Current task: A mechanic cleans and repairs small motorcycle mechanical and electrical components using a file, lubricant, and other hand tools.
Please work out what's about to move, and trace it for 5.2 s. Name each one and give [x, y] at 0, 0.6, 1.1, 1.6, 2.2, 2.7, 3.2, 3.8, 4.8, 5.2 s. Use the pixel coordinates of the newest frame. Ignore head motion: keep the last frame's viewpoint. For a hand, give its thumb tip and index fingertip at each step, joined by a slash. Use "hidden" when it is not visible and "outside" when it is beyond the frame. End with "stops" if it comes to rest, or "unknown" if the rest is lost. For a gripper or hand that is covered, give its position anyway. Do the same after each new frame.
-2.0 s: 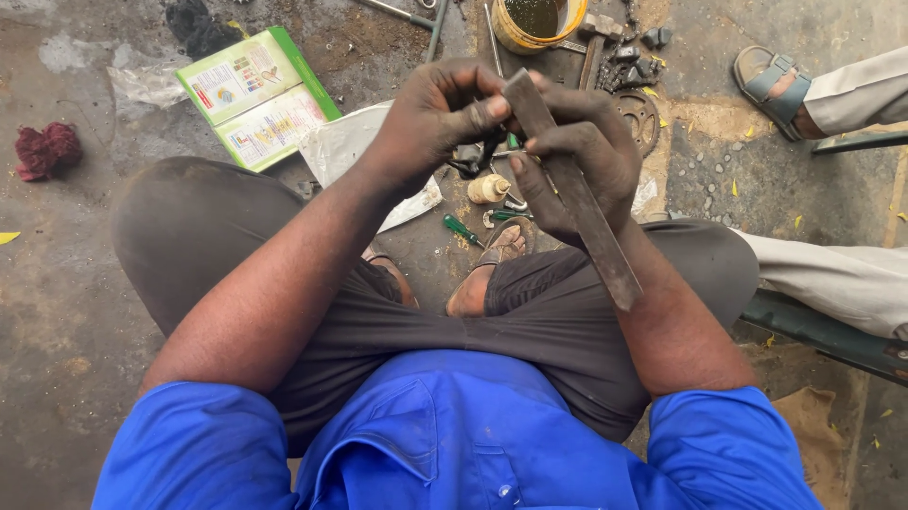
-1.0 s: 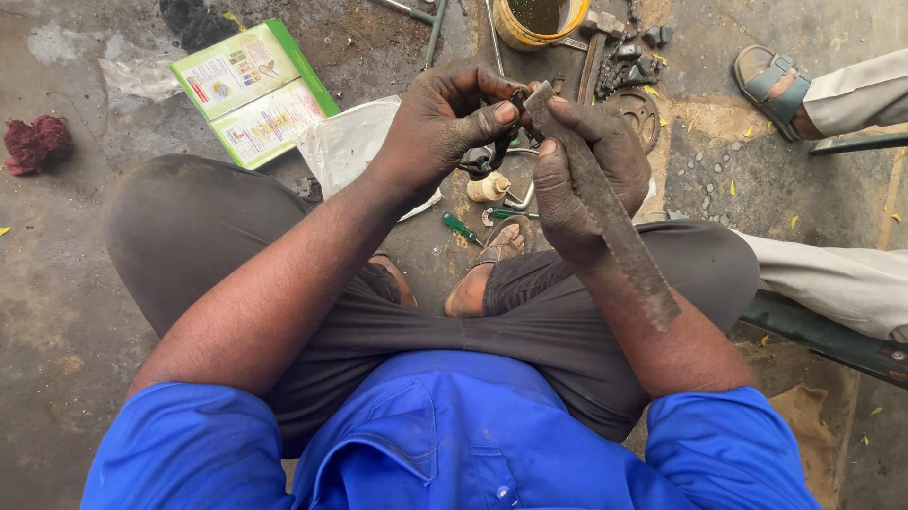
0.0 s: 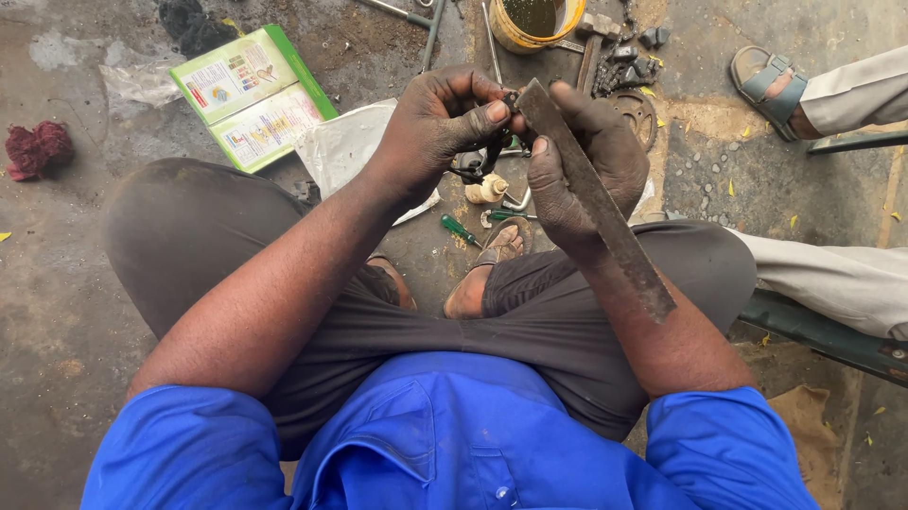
flat metal file: [596, 198] [596, 198] [565, 226] [562, 237] [560, 156] [559, 186] [568, 163] [552, 162] [559, 167] [576, 165]
small black switch with wires: [491, 139] [492, 142] [466, 150] [461, 153] [478, 161] [470, 153] [471, 155] [463, 155] stops
left hand: [501, 109]/[505, 107] [506, 116]/[507, 115] [478, 121]/[478, 111] [468, 135]/[463, 127] [478, 134]/[473, 122] [468, 128]/[466, 119] [472, 132]/[467, 126] [461, 130]/[457, 126] [470, 127]/[463, 127] [468, 129]/[466, 120]
right hand: [542, 143]/[555, 96] [548, 140]/[556, 105] [526, 148]/[529, 114] [512, 177]/[526, 135] [516, 143]/[525, 125] [503, 151]/[516, 132] [509, 134]/[519, 120] [494, 146]/[505, 130] [510, 147]/[525, 132] [496, 141]/[513, 126]

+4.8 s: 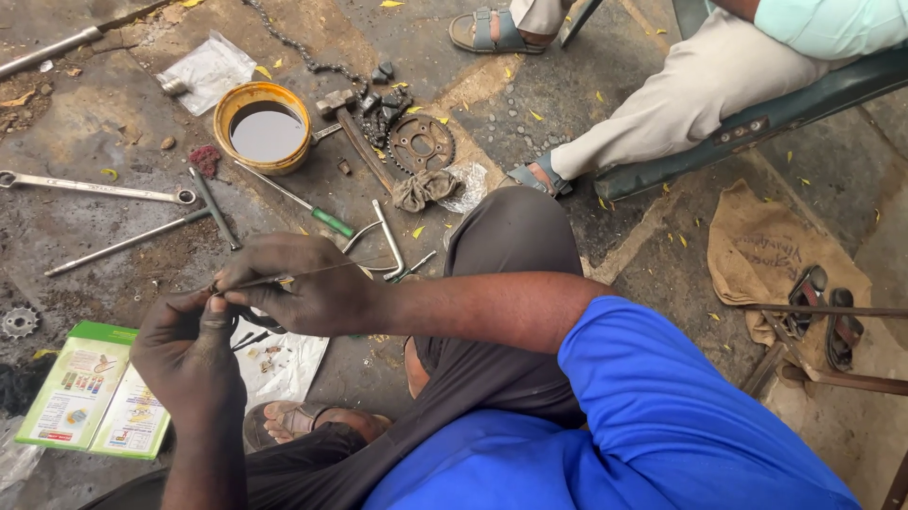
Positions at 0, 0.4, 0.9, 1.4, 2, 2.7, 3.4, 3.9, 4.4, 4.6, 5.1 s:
flat metal file: [288, 276] [309, 256] [296, 262] [332, 243] [324, 215] [323, 241] [327, 186] [326, 181] [330, 183] [327, 183] [317, 173]
small black switch with wires: [247, 315] [250, 318] [252, 318] [256, 311] [250, 279] [248, 275] [254, 288] [250, 300] [252, 299] [253, 298] [263, 296]
left hand: [223, 298]/[221, 301] [224, 300]/[218, 295] [227, 300]/[222, 301] [235, 292]/[233, 283] [239, 270]/[239, 276] [235, 269]/[234, 272] [235, 271]/[239, 272] [230, 280]/[242, 270] [232, 282]/[242, 274] stops
right hand: [231, 305]/[228, 287] [224, 306]/[224, 286] [226, 291]/[227, 279] [237, 283]/[231, 273] [241, 261]/[242, 253] [234, 277]/[236, 267] [242, 246]/[244, 237] [254, 260]/[259, 251] [254, 264]/[255, 255] stops

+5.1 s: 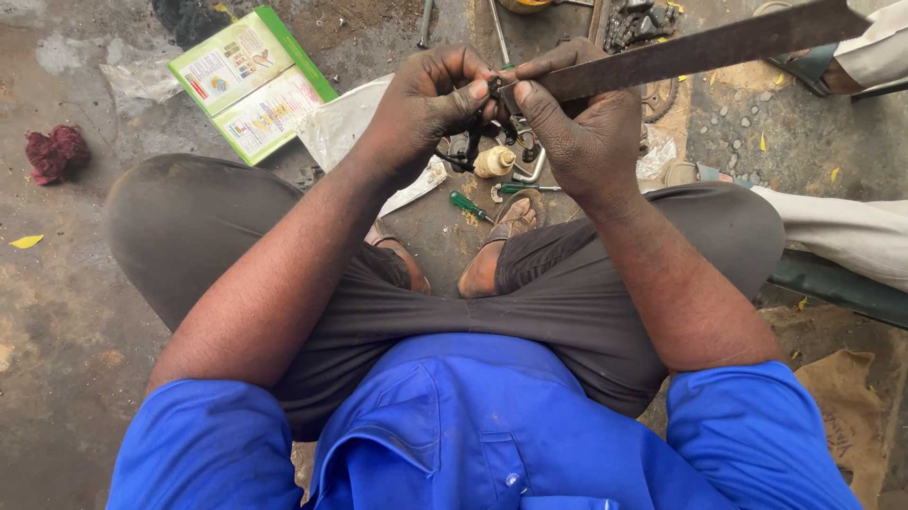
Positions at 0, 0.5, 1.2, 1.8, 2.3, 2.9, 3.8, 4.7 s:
flat metal file: [684, 55] [667, 87] [565, 114] [568, 113] [561, 134] [562, 96] [542, 116] [562, 107]
small black switch with wires: [485, 123] [486, 111] [459, 124] [466, 127] [455, 122] [457, 133] [451, 124] [458, 130]
left hand: [485, 87]/[490, 91] [492, 82]/[493, 86] [464, 88]/[468, 79] [468, 89]/[464, 87] [455, 82]/[450, 77] [456, 92]/[454, 91] [449, 89]/[448, 83] [460, 95]/[452, 86]
right hand: [519, 88]/[524, 81] [518, 79]/[524, 67] [502, 90]/[514, 74] [504, 87]/[513, 75] [495, 102]/[505, 84] [491, 88]/[493, 75] [487, 99]/[492, 90] [490, 90]/[494, 80]

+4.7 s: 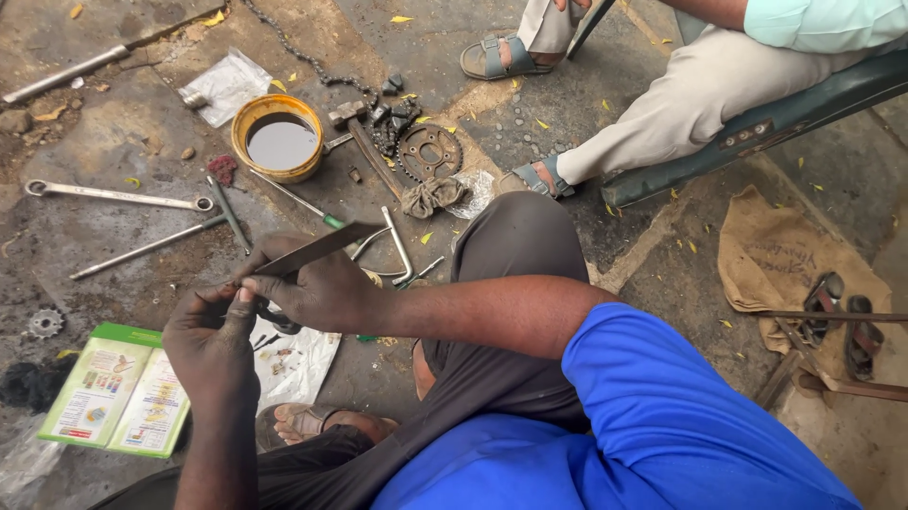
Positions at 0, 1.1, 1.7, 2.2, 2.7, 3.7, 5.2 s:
flat metal file: [312, 251] [321, 246] [327, 239] [325, 250] [327, 244] [315, 237] [311, 245]
left hand: [250, 294]/[240, 293] [250, 290]/[246, 293] [240, 290]/[247, 296] [248, 297]/[250, 296] [252, 304]/[251, 299] [245, 302]/[249, 301] [246, 310]/[249, 312]

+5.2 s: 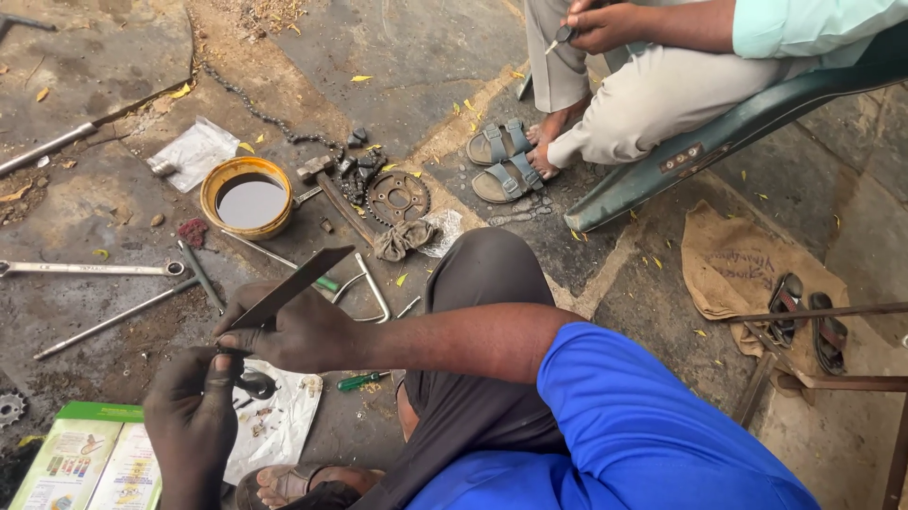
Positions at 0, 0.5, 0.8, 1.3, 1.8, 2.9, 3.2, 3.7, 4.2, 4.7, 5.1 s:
flat metal file: [288, 288] [279, 306] [280, 290] [270, 304] [291, 297] [282, 279] [288, 270] [316, 251] [317, 249] [321, 248] [326, 249]
small black switch with wires: [248, 377] [253, 374] [250, 374] [251, 376] [249, 366] [255, 373] [258, 370] [268, 331] [259, 326] stops
left hand: [225, 356]/[228, 358] [225, 349]/[230, 351] [221, 351]/[226, 353] [218, 350]/[224, 350] [218, 342]/[225, 344] [233, 343]/[238, 348] [241, 340]/[245, 346] [257, 327]/[257, 321] [253, 318]/[259, 323] [250, 317]/[253, 324] [249, 315]/[252, 319]
right hand: [224, 347]/[227, 333] [226, 348]/[229, 333] [221, 341]/[226, 331] [219, 348]/[222, 333] [221, 340]/[228, 327] [231, 335]/[237, 324] [238, 330]/[237, 317] [251, 315]/[248, 309] [249, 309]/[255, 304] stops

